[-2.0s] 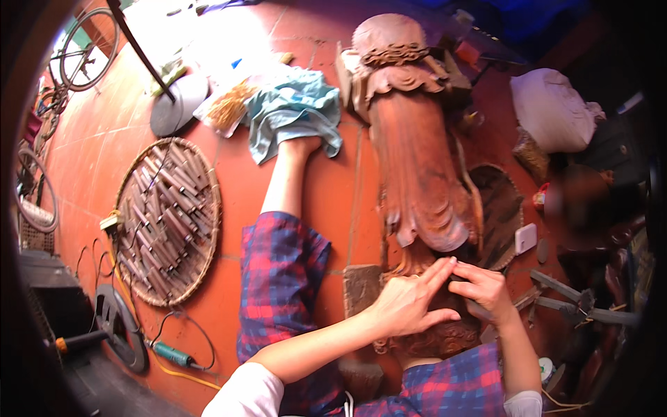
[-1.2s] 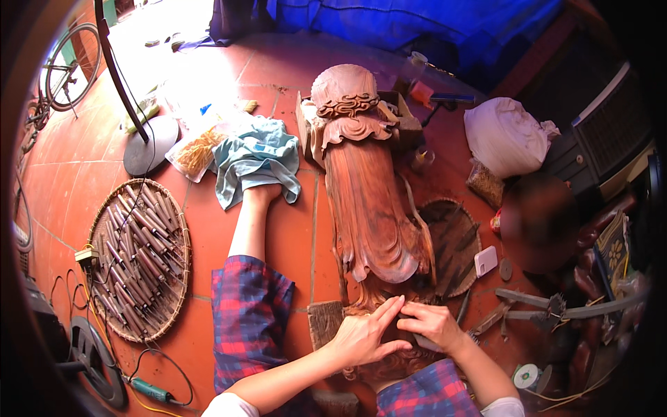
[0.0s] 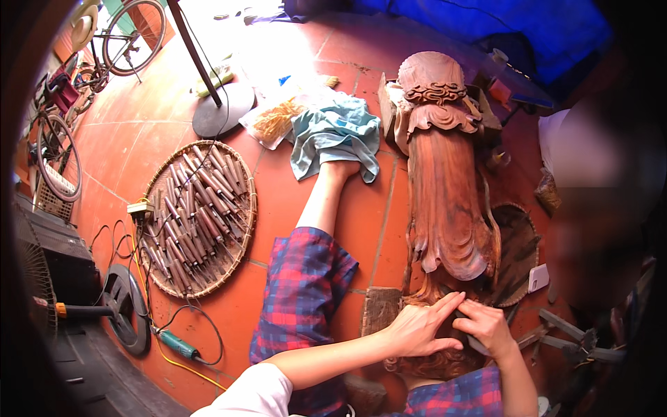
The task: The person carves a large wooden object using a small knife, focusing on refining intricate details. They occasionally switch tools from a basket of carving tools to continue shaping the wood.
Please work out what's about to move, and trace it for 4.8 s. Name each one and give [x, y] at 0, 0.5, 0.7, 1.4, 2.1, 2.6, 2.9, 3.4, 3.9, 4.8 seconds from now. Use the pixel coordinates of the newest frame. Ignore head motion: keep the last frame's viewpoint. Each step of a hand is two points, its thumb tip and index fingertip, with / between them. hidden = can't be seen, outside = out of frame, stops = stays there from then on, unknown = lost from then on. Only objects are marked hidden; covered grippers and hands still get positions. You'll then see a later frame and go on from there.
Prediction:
pointed flat steel scraper blade: [477, 344] [475, 342] [480, 334] [475, 343] [478, 336] [473, 347] [474, 347] [458, 347] [469, 338] [453, 344]
right hand: [458, 333]/[457, 324] [459, 332]/[458, 324] [462, 325]/[461, 315] [456, 330]/[457, 323] [458, 327]/[456, 319] [452, 338]/[454, 323] [452, 337]/[456, 324] [446, 334]/[450, 321] [451, 325]/[455, 310] [439, 330]/[445, 316]

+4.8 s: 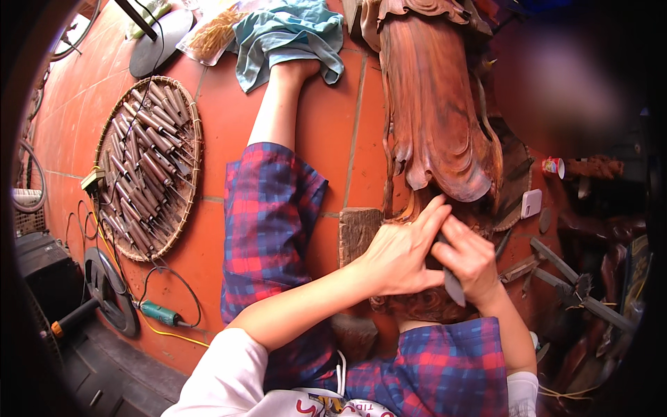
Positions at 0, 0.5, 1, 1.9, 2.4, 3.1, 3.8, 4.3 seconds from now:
pointed flat steel scraper blade: [452, 281] [463, 272] [457, 282] [471, 261] [469, 274] [464, 264] [449, 255] [470, 248]
left hand: [444, 277]/[442, 204] [448, 277]/[442, 197] [434, 272]/[434, 201] [445, 269]/[432, 197] [438, 290]/[431, 218] [439, 298]/[437, 219] [438, 287]/[432, 205] [440, 282]/[434, 203]
right hand: [435, 264]/[440, 246] [439, 258]/[443, 240] [438, 262]/[439, 248] [449, 253]/[446, 236] [452, 267]/[447, 253] [441, 241]/[455, 241] [434, 232]/[444, 235] [440, 225]/[452, 228]

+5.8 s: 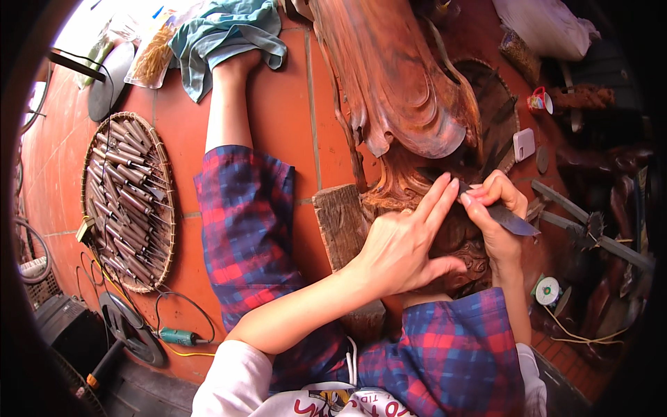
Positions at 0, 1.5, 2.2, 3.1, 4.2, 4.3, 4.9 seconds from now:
pointed flat steel scraper blade: [504, 217] [477, 227] [527, 164] [536, 150] stops
left hand: [459, 270]/[448, 183] [438, 246]/[448, 208] [421, 255]/[435, 219] unknown
right hand: [463, 197]/[481, 208] [470, 205]/[452, 189] [518, 166]/[508, 174] [490, 173]/[492, 177] [485, 152]/[485, 154] [485, 154]/[485, 156] [458, 115]/[457, 116]

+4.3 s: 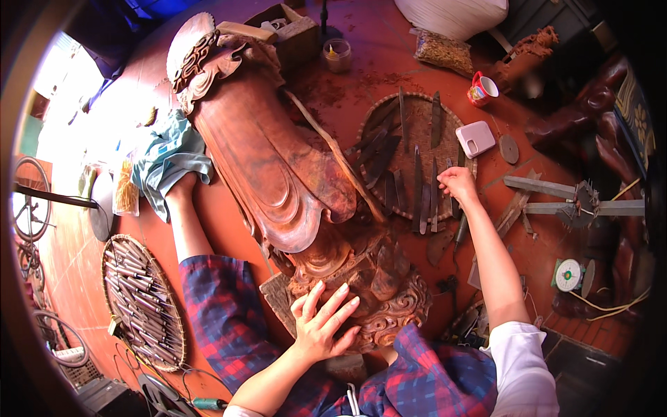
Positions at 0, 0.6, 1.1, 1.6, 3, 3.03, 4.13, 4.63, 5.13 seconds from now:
long thin steel blade: [403, 119] [403, 119] [400, 110] [416, 109] stops
right hand: [435, 176]/[436, 178] [390, 152]/[391, 153] [399, 140]/[398, 132] [407, 117]/[406, 118] [370, 147]/[379, 160] [366, 150]/[375, 162] [386, 130]/[386, 126] [383, 125]/[392, 137] [373, 121]/[374, 127]

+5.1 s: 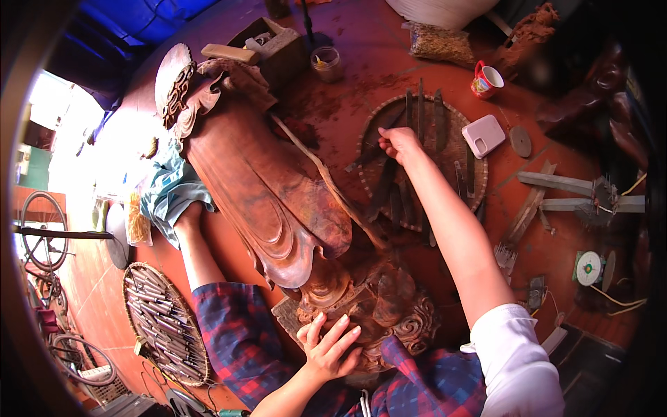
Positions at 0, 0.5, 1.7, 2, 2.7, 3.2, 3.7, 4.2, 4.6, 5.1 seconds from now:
round-ended flat steel scraper: [409, 113] [410, 127] [462, 185] [489, 190] [311, 346] [309, 316] [311, 324] [305, 327] stops
left hand: [360, 348]/[359, 329] [360, 348]/[359, 329] [356, 346]/[355, 325] [369, 342]/[372, 319] [330, 338]/[300, 303] [334, 328]/[309, 283] [340, 335]/[311, 291] [339, 338]/[308, 294] [338, 337]/[309, 290] [342, 340]/[310, 291]
right hand: [378, 128]/[379, 134] [414, 128]/[414, 132] [453, 189]/[464, 192] [484, 176]/[487, 169] [323, 331]/[323, 327] [315, 300]/[321, 303] [314, 302]/[320, 307] stops

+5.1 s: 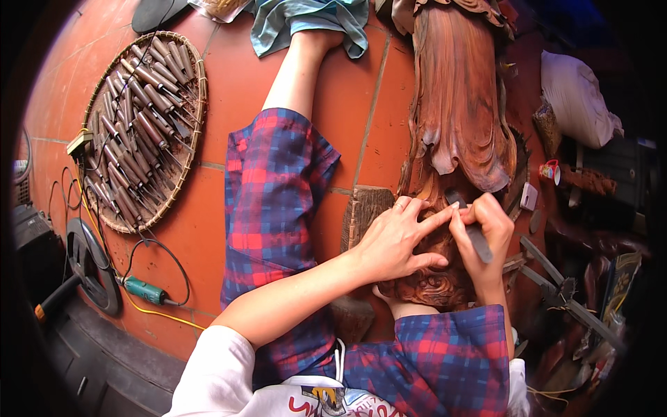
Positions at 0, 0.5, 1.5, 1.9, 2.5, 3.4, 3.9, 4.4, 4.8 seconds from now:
round-ended flat steel scraper: [470, 227] [468, 229] [485, 215] [476, 228] [474, 249] [499, 240] [478, 227] [473, 222] [482, 223]
left hand: [444, 260]/[451, 201] [444, 259]/[451, 199] [448, 253]/[453, 190] [447, 253]/[453, 197] [454, 263]/[449, 249] [450, 253]/[462, 207] [451, 243]/[461, 195] stops
right hand: [458, 211]/[470, 219] [457, 209]/[467, 217] [465, 200]/[475, 211] [461, 204]/[472, 215] [473, 240]/[484, 227] [486, 217]/[479, 221] [463, 216]/[479, 216] [462, 204]/[474, 211] [466, 201]/[477, 212]

